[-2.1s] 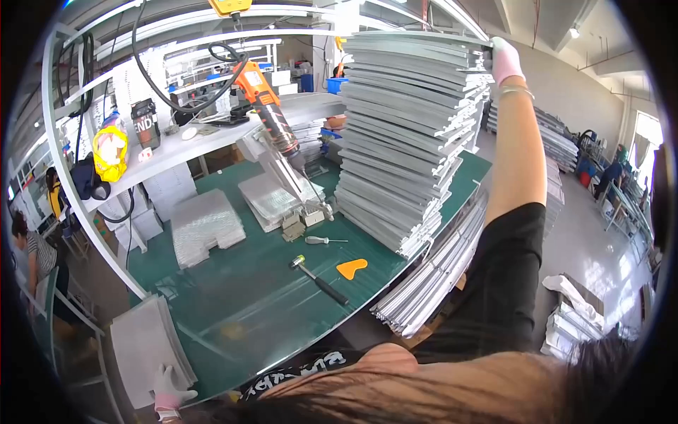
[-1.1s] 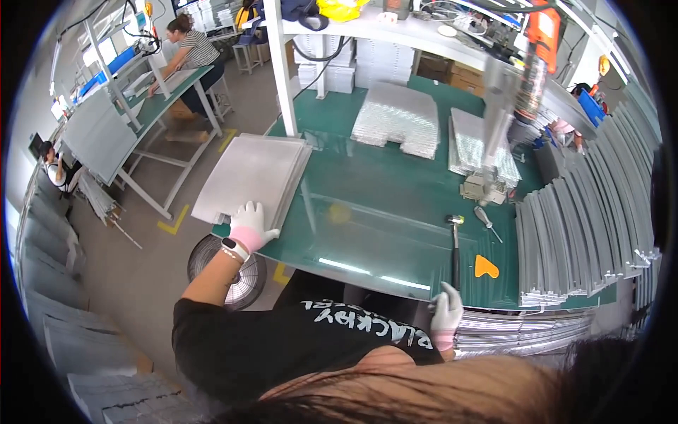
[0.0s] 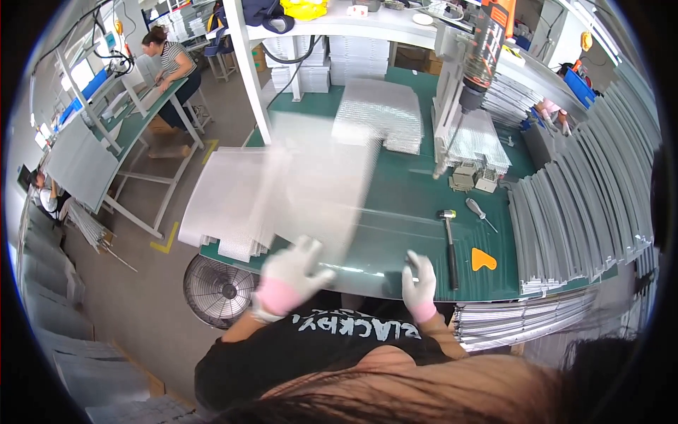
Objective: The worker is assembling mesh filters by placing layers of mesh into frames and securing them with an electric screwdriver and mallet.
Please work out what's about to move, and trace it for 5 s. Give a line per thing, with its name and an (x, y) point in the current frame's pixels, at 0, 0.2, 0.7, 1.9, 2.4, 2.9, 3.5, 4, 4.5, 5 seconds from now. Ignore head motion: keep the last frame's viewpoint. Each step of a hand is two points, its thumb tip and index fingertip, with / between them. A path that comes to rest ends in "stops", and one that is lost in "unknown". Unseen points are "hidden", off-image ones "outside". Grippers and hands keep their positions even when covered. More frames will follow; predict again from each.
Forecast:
fine grey mesh sheet: (318, 191) (360, 227) (361, 221) (357, 226) hidden hidden hidden hidden hidden hidden
notched silver mesh sheet: (381, 109) (381, 109) (381, 110) (364, 217) (358, 222) (358, 222) (360, 219) (360, 219) (360, 219) hidden
shiny coarse mesh sheet: (474, 135) (474, 135) (474, 135) (474, 135) (474, 135) (474, 135) (474, 135) (459, 131) (352, 162) (364, 209)
left hand: (331, 273)/(316, 246) (375, 283)/(366, 267) (356, 126)/(338, 106) (328, 243)/(308, 216) (326, 244)/(306, 217) (325, 245)/(306, 218) (323, 247)/(320, 219) (327, 246)/(323, 221) (352, 234)/(343, 203) (332, 244)/(316, 210)
right hand: (408, 270)/(410, 252) (383, 247)/(390, 228) (378, 238)/(387, 217) (399, 253)/(428, 224) (391, 254)/(411, 226) (389, 255)/(403, 233) (413, 220)/(417, 211) (470, 148)/(479, 148) (363, 263)/(389, 223) (401, 253)/(430, 222)

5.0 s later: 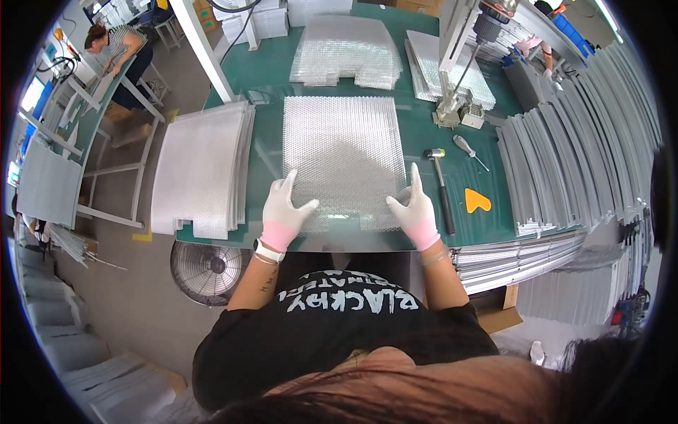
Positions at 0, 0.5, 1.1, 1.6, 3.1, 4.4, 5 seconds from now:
shiny coarse mesh sheet: (343, 159) (341, 167) (346, 169) (341, 194) (341, 194) (345, 218) (352, 164)
small grey-green latch: (448, 117) (448, 117) (450, 116) (450, 115) (344, 256) (371, 271) (341, 208)
left hand: (313, 201)/(289, 167) (315, 204)/(296, 174) (313, 206)/(308, 168) (316, 280)/(317, 283) (330, 263)/(347, 261) (369, 258)/(381, 235) (370, 283)/(382, 275)
right hand: (391, 201)/(418, 164) (382, 202)/(401, 173) (436, 122)/(444, 121) (443, 119)/(454, 110) (370, 249)/(362, 254) (384, 250)/(373, 250) (462, 250)/(462, 247)

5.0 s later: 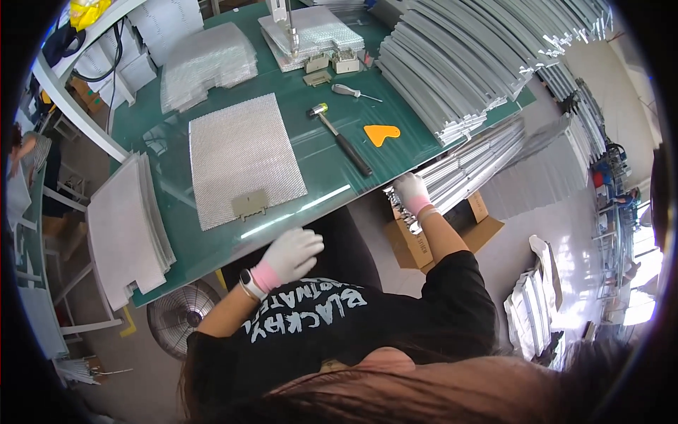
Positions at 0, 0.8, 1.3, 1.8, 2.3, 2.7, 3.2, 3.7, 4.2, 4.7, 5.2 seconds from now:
shiny coarse mesh sheet: (243, 159) (243, 159) (243, 159) (243, 159) (243, 159) (243, 159) (252, 177) (234, 150) (224, 158) (221, 160) (226, 130)
small grey-green latch: (251, 204) (251, 204) (251, 204) (251, 204) (251, 204) (251, 204) (245, 226) (242, 189) (238, 191) (240, 191) (253, 182)
aluminium frame strip: (456, 170) (426, 181) (355, 209) (344, 211) (350, 252) (344, 219) (333, 231) (328, 230) (328, 225) (327, 218) (337, 220)
left hand: (314, 259)/(321, 246) (322, 257)/(325, 247) (288, 238)/(294, 225) (211, 270)/(227, 248) (151, 283)/(173, 265) (215, 253)/(227, 245) (288, 229)/(301, 223) (283, 163)/(291, 161) (278, 163)/(287, 159) (184, 225)/(178, 217) (199, 219)/(187, 202)
right hand: (400, 188)/(399, 185) (361, 231)/(365, 227) (306, 285)/(302, 277) (424, 170)/(420, 167) (499, 168)/(487, 153) (346, 100)/(336, 111) (312, 180)/(303, 191) (310, 195)/(305, 171) (296, 174)/(286, 156) (282, 161)/(279, 161) (310, 161)/(309, 163)

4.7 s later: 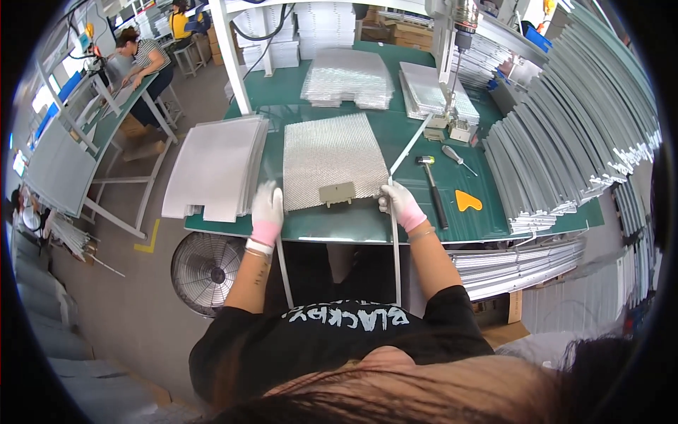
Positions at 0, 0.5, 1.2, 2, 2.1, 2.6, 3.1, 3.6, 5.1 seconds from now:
shiny coarse mesh sheet: (333, 161) (352, 138) (325, 42) (342, 82) (341, 112) (343, 127) (341, 179) (340, 211) (337, 179)
small grey-green latch: (337, 193) (355, 189) (324, 146) (337, 163) (335, 182) (336, 190) (334, 216) hidden (363, 185)
aluminium frame strip: (396, 249) (407, 250) (409, 192) (412, 167) (409, 173) (408, 183) (418, 180) (437, 190) (415, 151)
left hand: (277, 191)/(274, 183) (298, 191)/(293, 175) (242, 149)/(245, 136) (281, 166)/(279, 153) (284, 182)/(284, 167) (268, 144)/(265, 124) (281, 192)/(280, 176) (266, 228)/(280, 227) (258, 187)/(254, 168)
right hand: (382, 187)/(379, 186) (407, 195)/(406, 197) (402, 135)/(415, 149) (395, 165)/(394, 155) (391, 179)/(390, 167) (411, 145)/(421, 159) (396, 186)/(397, 175) (438, 195)/(428, 193) (413, 141)/(406, 144)

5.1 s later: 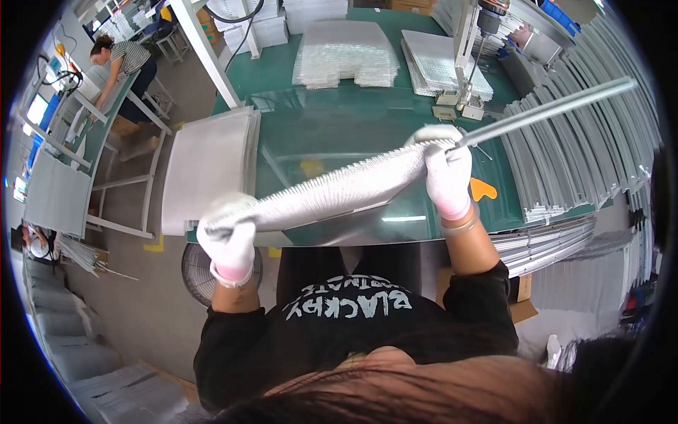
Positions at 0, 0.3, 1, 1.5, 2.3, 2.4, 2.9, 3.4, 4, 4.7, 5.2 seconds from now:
shiny coarse mesh sheet: (339, 193) (337, 194) (330, 191) (327, 195) (300, 204) (299, 202) (297, 196) (307, 193) (314, 194) (327, 163) (341, 148)
small grey-green latch: (370, 207) (332, 220) (336, 228) (333, 233) (306, 244) (306, 243) (305, 240) (311, 239) (322, 236) (296, 178) (280, 141)
aluminium frame strip: (432, 170) (434, 183) (421, 192) (415, 198) (397, 218) (395, 215) (392, 212) (398, 210) (403, 213) (317, 134) (348, 114)
black-handled mallet with yellow tip: (449, 188) (449, 188) (449, 188) (449, 188) (449, 188) (449, 188) (449, 188) (449, 188) (449, 188) (449, 179) (543, 193)
left hand: (249, 226)/(241, 207) (253, 204)/(246, 195) (238, 188)/(234, 175) (245, 180)/(241, 164) (255, 168)/(201, 157) (256, 162)/(210, 153) (236, 154)/(221, 141) (234, 151)/(225, 137) (231, 156)/(219, 139) (422, 167)/(437, 165) (445, 166)/(451, 118)
right hand: (427, 150)/(419, 151) (431, 162)/(426, 156) (419, 169)/(479, 119) (427, 165)/(401, 145) (360, 172)/(302, 154) (360, 167)/(303, 147) (357, 159)/(297, 140) (354, 158)/(305, 137) (354, 164)/(305, 146) (448, 192)/(455, 180) (523, 230)/(544, 193)

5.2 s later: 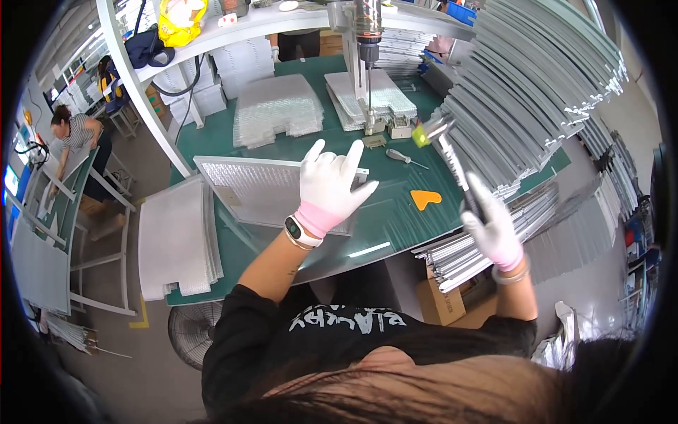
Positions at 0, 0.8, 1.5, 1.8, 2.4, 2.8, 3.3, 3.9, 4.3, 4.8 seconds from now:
aluminium frame strip: (278, 163) (270, 163) (273, 163) (273, 165) (270, 177) (270, 164) (275, 161) (274, 162) (274, 161) (269, 158)
black-handled mallet with yellow tip: (459, 175) (396, 211) (426, 181) (446, 180) (378, 209) stops
orange electric screwdriver: (369, 19) (369, 19) (369, 19) (369, 19) (369, 19) (383, 37) (380, 48) (415, 35) (387, 55) (343, 63)
left hand: (371, 185)/(363, 143) (350, 185)/(350, 164) (361, 190)/(348, 167) (363, 187)/(349, 162) (366, 187)/(349, 198) (360, 175)/(348, 180) (367, 177)/(354, 176) (365, 181)/(359, 174) stops
right hand: (461, 215)/(470, 176) (396, 238)/(407, 205) (452, 214)/(443, 174) (453, 212)/(450, 179) (392, 94)/(416, 55) (379, 1)/outside (389, 5)/(384, 3) outside (409, 7)/(393, 5) (352, 48)/(320, 29)

